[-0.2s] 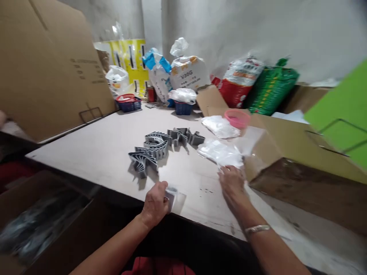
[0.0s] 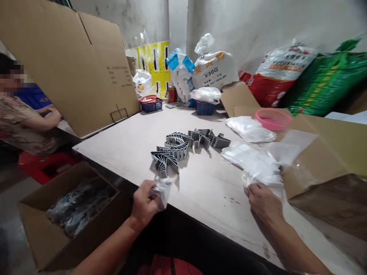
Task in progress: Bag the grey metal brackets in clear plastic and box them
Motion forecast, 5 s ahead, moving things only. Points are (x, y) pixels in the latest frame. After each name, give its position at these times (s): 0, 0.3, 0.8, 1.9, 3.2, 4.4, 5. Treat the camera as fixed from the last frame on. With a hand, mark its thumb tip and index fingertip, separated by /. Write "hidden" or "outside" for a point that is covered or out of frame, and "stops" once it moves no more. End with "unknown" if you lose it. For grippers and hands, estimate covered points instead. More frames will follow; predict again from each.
grey metal bracket in clear bag: (162, 192) (132, 163) hidden (136, 155) stops
clear plastic bag: (254, 179) (231, 186) (208, 181) (211, 194) (210, 186) hidden (200, 195)
left hand: (153, 194)/(157, 187) (127, 161)/(129, 158) unknown
right hand: (248, 186)/(249, 193) (221, 197)/(219, 198) (205, 203)/(201, 203) (227, 182)/(228, 171) (219, 194)/(221, 194) unknown

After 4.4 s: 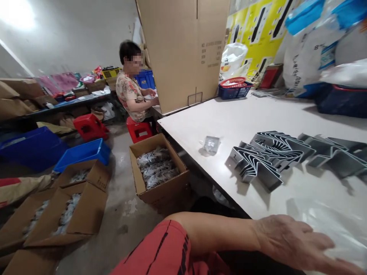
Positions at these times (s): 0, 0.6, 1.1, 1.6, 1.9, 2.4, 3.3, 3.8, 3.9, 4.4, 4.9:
clear plastic bag: hidden (323, 240) (351, 268) (361, 248) outside outside outside outside outside outside (358, 255)
grey metal bracket: hidden hidden (301, 193) outside outside outside outside outside outside outside (358, 255)

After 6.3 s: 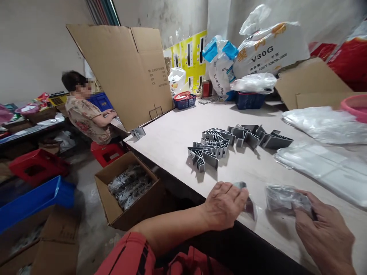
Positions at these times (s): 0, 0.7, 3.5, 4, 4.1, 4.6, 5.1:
grey metal bracket in clear bag: (244, 197) (254, 190) hidden hidden hidden (248, 168) (248, 168)
clear plastic bag: (286, 200) (259, 190) hidden hidden hidden (251, 167) (251, 167)
grey metal bracket: (286, 200) (259, 190) hidden hidden hidden (251, 167) (251, 167)
clear plastic bag: hidden hidden hidden hidden hidden (217, 197) (190, 197)
left hand: (239, 206)/(245, 190) (251, 198)/(251, 176) unknown
right hand: (295, 203)/(291, 189) (260, 206)/(256, 186) unknown

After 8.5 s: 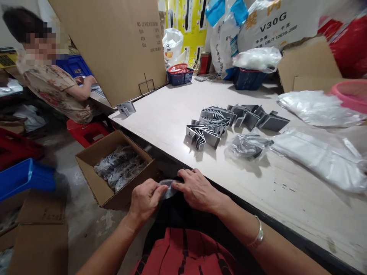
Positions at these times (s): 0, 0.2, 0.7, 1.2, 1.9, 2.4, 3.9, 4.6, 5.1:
clear plastic bag: (167, 189) (168, 190) (171, 183) (189, 188) (225, 208) (311, 184) (305, 196) (283, 188) (265, 144)
grey metal bracket: (212, 139) (212, 139) (211, 137) (227, 157) (236, 213) (327, 187) (313, 196) (286, 186) (266, 144)
left hand: (165, 187)/(162, 193) (157, 185)/(158, 185) (153, 181)/(160, 179) (171, 186)/(177, 182) (219, 201)/(223, 203) (344, 189)/(316, 175) (335, 184)/(319, 183) (290, 183)/(294, 182) (251, 132)/(248, 136)
right hand: (182, 189)/(172, 185) (183, 195)/(181, 190) (193, 147)/(205, 141) (233, 160)/(231, 153) (237, 195)/(229, 198) (362, 205)/(345, 188) (346, 210)/(320, 196) (303, 186)/(291, 187) (281, 149)/(274, 141)

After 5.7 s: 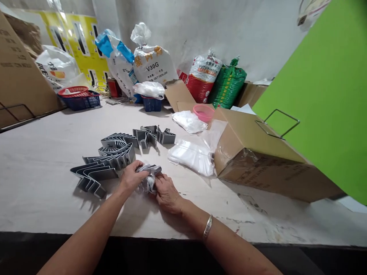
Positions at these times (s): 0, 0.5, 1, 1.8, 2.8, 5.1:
grey metal bracket in clear bag: (148, 176) (153, 170) stops
clear plastic bag: (149, 175) (155, 170) stops
grey metal bracket: (149, 175) (155, 170) stops
clear plastic bag: (153, 176) (161, 168) stops
grey metal bracket: (153, 174) (161, 166) stops
clear plastic bag: hidden (191, 156) (193, 167) (183, 211) (184, 202) hidden
left hand: (149, 172)/(146, 171) (158, 159)/(153, 155) (196, 181)/(190, 183) (175, 209)/(172, 205) (180, 243)/(172, 223) (151, 217)/(149, 203)
right hand: (156, 195)/(148, 182) (198, 168)/(197, 171) (203, 178)/(204, 183) (194, 215)/(189, 215) (188, 189)/(192, 185) (83, 208)/(101, 191)

